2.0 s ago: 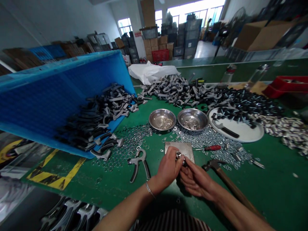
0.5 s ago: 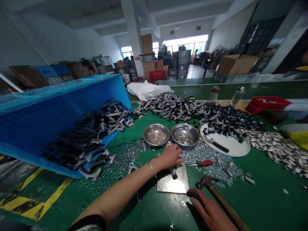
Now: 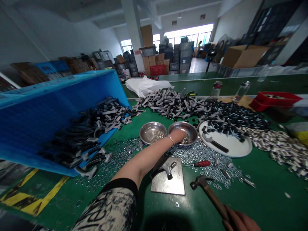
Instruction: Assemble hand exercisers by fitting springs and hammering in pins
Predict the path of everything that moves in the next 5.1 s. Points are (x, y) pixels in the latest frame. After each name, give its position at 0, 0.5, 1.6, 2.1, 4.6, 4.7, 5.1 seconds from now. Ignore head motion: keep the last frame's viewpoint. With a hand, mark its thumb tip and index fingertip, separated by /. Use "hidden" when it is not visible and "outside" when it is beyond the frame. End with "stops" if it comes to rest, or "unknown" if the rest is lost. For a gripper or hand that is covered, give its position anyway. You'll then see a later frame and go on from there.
wooden-handled claw hammer: (205, 191) (197, 181) (200, 187) (202, 176) hidden (194, 221) (194, 221)
exerciser handle with spring and knob: (164, 169) (164, 169) (164, 169) (167, 170) (189, 186) (190, 194) (174, 211)
hooked grey exerciser handle: hidden hidden hidden hidden hidden (159, 183) (159, 200)

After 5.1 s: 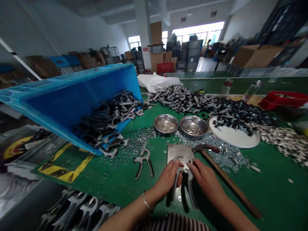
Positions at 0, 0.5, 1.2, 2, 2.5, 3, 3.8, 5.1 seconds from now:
wooden-handled claw hammer: (222, 176) (222, 176) (222, 176) (222, 176) (222, 176) (214, 162) (207, 152) (218, 179)
exerciser handle with spring and knob: (191, 183) (192, 183) (189, 181) (181, 165) (177, 158) (176, 159) (180, 160) (182, 163)
hooked grey exerciser handle: (176, 175) (181, 170) (189, 161) (180, 154) (176, 150) (175, 150) hidden (192, 161)
left hand: (179, 160)/(184, 167) (187, 163)/(189, 169) (196, 180)/(192, 162) (190, 127)/(191, 130) (190, 129)/(190, 129) (171, 148)/(174, 148) (181, 151)/(179, 150) (174, 151)/(172, 141)
right hand: (188, 165)/(190, 169) (192, 167)/(193, 172) (189, 162)/(185, 163) (193, 129)/(194, 127) (199, 126)/(199, 130) (189, 147)/(190, 150) (210, 160)/(214, 162) (215, 148)/(215, 147)

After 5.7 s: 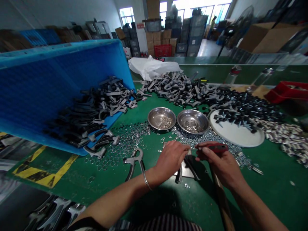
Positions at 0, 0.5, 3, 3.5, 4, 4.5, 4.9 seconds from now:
red-handled screwdriver: (212, 148) (195, 148) (219, 140) stops
exerciser handle with spring and knob: (180, 172) (175, 160) (172, 164) (172, 164) (172, 165) (171, 167) (175, 162)
hooked grey exerciser handle: (191, 167) (186, 168) (184, 164) (184, 166) (184, 167) (183, 169) (182, 171)
left hand: (189, 155)/(190, 149) (178, 164)/(175, 154) (163, 125)/(162, 124) (160, 121)/(160, 122) (174, 152)/(173, 153) (177, 157)/(175, 157) (176, 165)/(179, 160)
right hand: (205, 147)/(203, 145) (189, 146)/(189, 149) (177, 131)/(177, 133) (184, 157)/(186, 159) (178, 158)/(178, 159) (183, 163)/(178, 159) (190, 170)/(179, 160)

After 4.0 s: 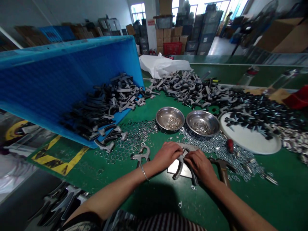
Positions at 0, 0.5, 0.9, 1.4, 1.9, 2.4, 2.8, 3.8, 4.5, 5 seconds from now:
wooden-handled claw hammer: (225, 181) (225, 181) (225, 181) (225, 181) (225, 181) (228, 185) (230, 187) (232, 184) (232, 193) (232, 193)
hooked grey exerciser handle: (192, 168) (191, 170) (190, 172) (191, 173) (192, 172) (192, 168) (193, 167) (197, 165) (194, 162) (194, 162)
left hand: (183, 153)/(182, 153) (185, 158)/(182, 157) (183, 166)/(186, 160) (181, 166)/(186, 159) (182, 165)/(185, 158) (180, 166)/(186, 159) (179, 162)/(184, 156) (184, 156)/(183, 158) (199, 187)/(198, 188) (186, 182)/(185, 184)
right hand: (186, 159)/(186, 159) (190, 165)/(185, 160) (198, 172)/(187, 161) (197, 170)/(185, 160) (199, 169)/(187, 160) (224, 188)/(224, 174) (229, 187)/(228, 172) (227, 190)/(225, 172) (201, 184)/(198, 195) (195, 185)/(194, 192)

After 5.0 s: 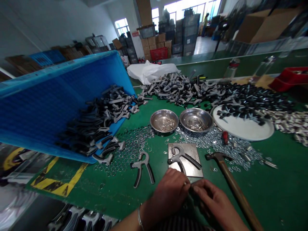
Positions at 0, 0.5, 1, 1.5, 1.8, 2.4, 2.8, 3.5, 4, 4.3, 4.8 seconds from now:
wooden-handled claw hammer: (233, 186) (233, 186) (233, 186) (229, 178) (231, 175) (210, 160) (212, 163) (215, 169) (215, 169) stops
left hand: (186, 181)/(185, 183) (178, 155)/(177, 156) (180, 156)/(179, 156) (176, 164)/(181, 155) (175, 161)/(180, 154) (171, 145)/(170, 141) unknown
right hand: (194, 182)/(195, 189) (195, 172)/(197, 169) (195, 172)/(197, 169) (228, 185)/(227, 172) (228, 180)/(223, 181) (211, 162)/(210, 169) unknown

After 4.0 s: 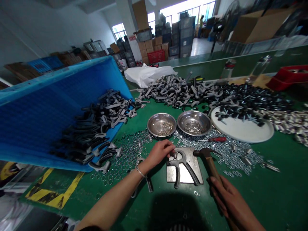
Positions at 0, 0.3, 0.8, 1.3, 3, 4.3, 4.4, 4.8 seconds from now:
wooden-handled claw hammer: (215, 176) (215, 177) (216, 178) (216, 177) hidden (221, 187) stops
exerciser handle with spring and knob: (177, 171) (177, 171) (177, 171) (177, 170) (175, 171) (118, 180) stops
hooked grey exerciser handle: (191, 171) (191, 171) (191, 171) (191, 171) (190, 173) (132, 178) (124, 179) (124, 179)
grey and black exerciser handle: hidden hidden hidden hidden hidden (135, 141) (159, 154) (159, 157)
small steel spring: (272, 167) (272, 167) (272, 167) (272, 167) hidden (265, 161) (254, 162) (195, 168)
left hand: (176, 146)/(175, 149) (174, 145)/(173, 146) (175, 148)/(174, 148) (174, 149)/(175, 151) (176, 165)/(171, 162) (147, 144)/(146, 143) (163, 156)/(162, 155) (169, 161)/(168, 159)

